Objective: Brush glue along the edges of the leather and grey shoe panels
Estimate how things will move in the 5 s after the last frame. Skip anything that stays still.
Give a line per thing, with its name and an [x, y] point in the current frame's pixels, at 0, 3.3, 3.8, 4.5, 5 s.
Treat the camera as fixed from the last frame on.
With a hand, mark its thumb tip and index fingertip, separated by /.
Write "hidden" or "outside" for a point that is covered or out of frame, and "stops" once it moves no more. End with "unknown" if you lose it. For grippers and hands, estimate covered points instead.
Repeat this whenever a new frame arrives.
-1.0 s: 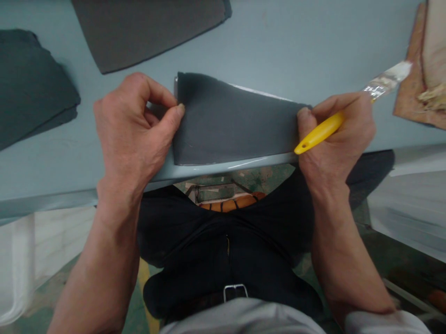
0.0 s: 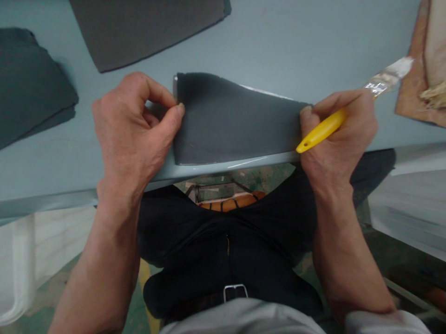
yellow-handled glue brush: [355, 106] [353, 118] [348, 118] stops
right hand: [306, 114]/[315, 116] [306, 124]/[312, 128] [309, 119]/[314, 123] [303, 119]/[312, 125] [303, 119]/[311, 126]

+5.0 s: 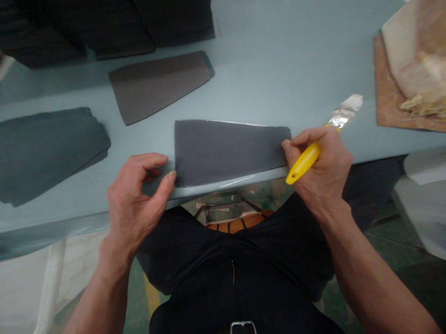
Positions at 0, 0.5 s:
left hand: [170, 172]/[168, 164] [174, 178]/[181, 168]

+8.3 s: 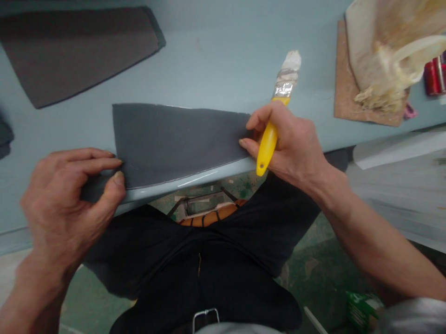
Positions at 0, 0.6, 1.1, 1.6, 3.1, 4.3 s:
yellow-handled glue brush: [277, 113] [285, 137] [201, 162] [195, 165] [174, 185] [209, 174]
right hand: [241, 145]/[246, 132] [234, 166]/[239, 160] [175, 186]/[171, 181] [173, 182]/[166, 185] [158, 198]/[140, 203] [191, 184]/[176, 188]

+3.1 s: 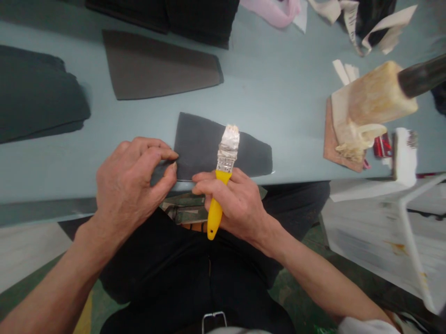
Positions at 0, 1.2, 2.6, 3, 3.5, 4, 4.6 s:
yellow-handled glue brush: [222, 181] [248, 177] [217, 185] [209, 189] [230, 192] [300, 182] [270, 179]
left hand: [171, 163]/[175, 160] [171, 162]/[173, 158] [171, 161]/[176, 158] [169, 161]/[174, 158] [168, 162]/[173, 159] [158, 157]/[160, 156] [230, 166]/[235, 156]
right hand: [207, 189]/[191, 191] [233, 183]/[219, 184] [208, 191]/[192, 193] [196, 195]/[186, 196] [214, 197]/[204, 205] [275, 177]/[272, 179] [259, 178]/[251, 178]

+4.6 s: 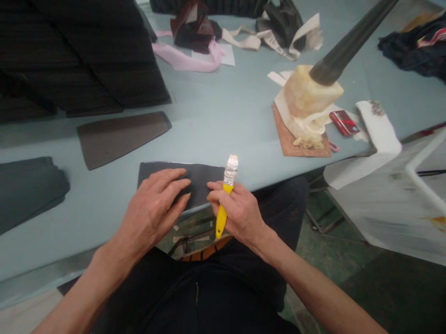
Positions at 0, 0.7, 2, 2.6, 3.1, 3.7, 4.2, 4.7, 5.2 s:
yellow-handled glue brush: [226, 197] [235, 194] [212, 198] [226, 194] [219, 182] [217, 172] [218, 158] [227, 146] [232, 149]
left hand: [185, 197]/[190, 186] [192, 191]/[194, 183] [179, 182]/[189, 175] [186, 186]/[192, 179] [184, 185]/[192, 180] [180, 183]/[191, 175] [179, 182]/[190, 174] [178, 181]/[187, 169] [180, 181]/[187, 169]
right hand: [215, 199]/[208, 201] [221, 200]/[215, 202] [199, 203]/[194, 206] [211, 199]/[204, 204] [199, 193]/[199, 184] [196, 185]/[200, 172] [194, 169]/[202, 155] [207, 158]/[211, 146] [212, 160]/[217, 148]

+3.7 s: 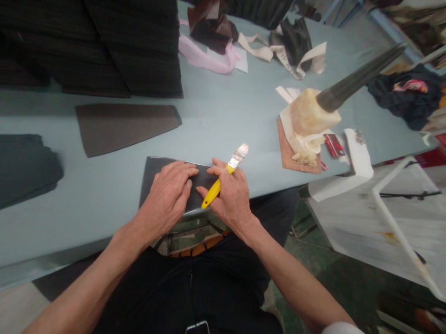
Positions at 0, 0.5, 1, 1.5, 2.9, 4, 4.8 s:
yellow-handled glue brush: [225, 175] [227, 162] [237, 151] [240, 155] [216, 149] [236, 154] [230, 185]
left hand: [190, 183]/[199, 176] [189, 182]/[199, 175] [189, 181]/[196, 169] [190, 181]/[196, 169] [188, 180]/[196, 168] [190, 181]/[193, 165] [213, 202]/[210, 172]
right hand: [202, 185]/[208, 173] [201, 169]/[211, 157] [214, 160]/[220, 149] [219, 162]/[225, 151] [198, 158]/[199, 146] [223, 159]/[219, 151] [218, 186]/[212, 184]

